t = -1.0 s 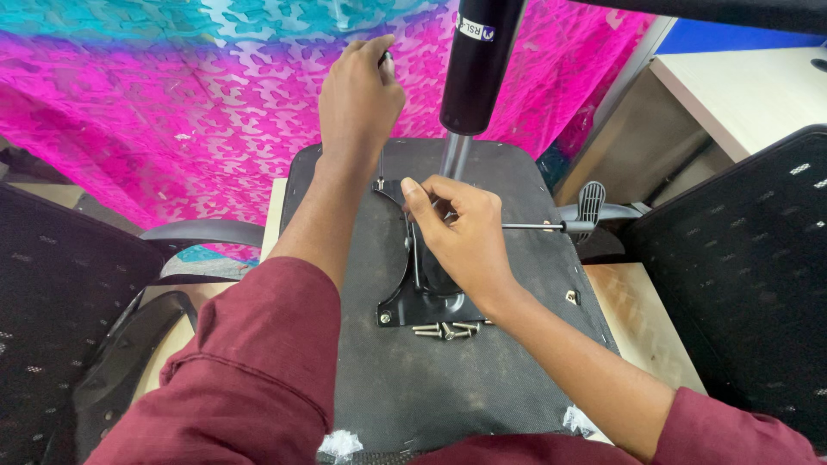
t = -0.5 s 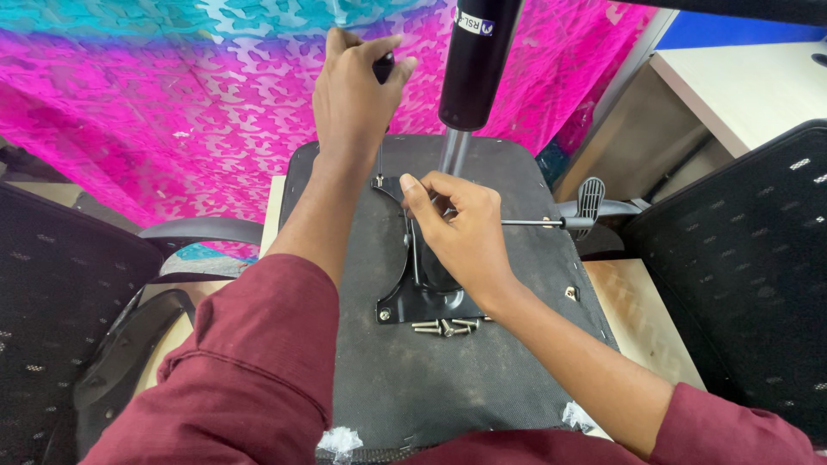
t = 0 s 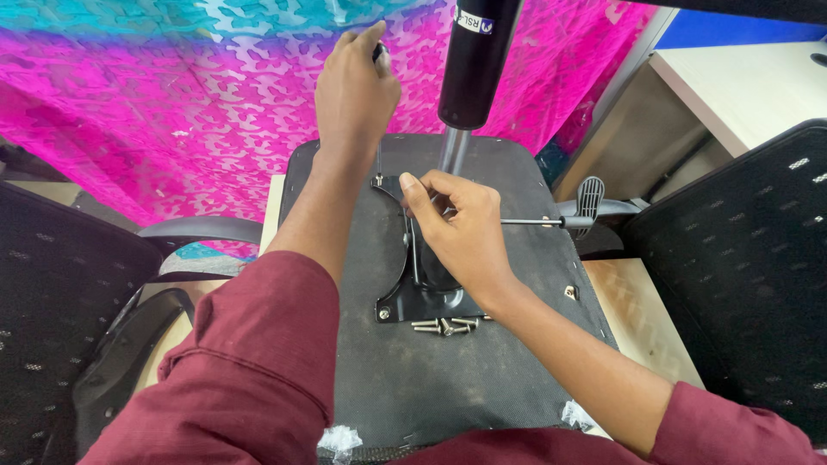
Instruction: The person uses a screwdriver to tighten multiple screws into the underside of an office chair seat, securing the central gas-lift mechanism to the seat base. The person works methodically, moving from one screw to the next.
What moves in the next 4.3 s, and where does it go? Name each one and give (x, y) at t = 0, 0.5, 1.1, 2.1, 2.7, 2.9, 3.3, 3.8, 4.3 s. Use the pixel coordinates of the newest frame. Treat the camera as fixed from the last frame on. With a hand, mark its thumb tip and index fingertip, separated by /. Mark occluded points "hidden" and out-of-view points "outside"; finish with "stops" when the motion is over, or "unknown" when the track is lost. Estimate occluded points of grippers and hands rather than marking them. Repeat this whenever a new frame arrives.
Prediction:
left hand: (385, 49)/(380, 15) (404, 64)/(389, 42) (389, 47)/(390, 21) (389, 55)/(384, 23) (400, 64)/(387, 44) (384, 49)/(383, 25) (387, 49)/(394, 35) (400, 62)/(387, 44) (394, 62)/(390, 51)

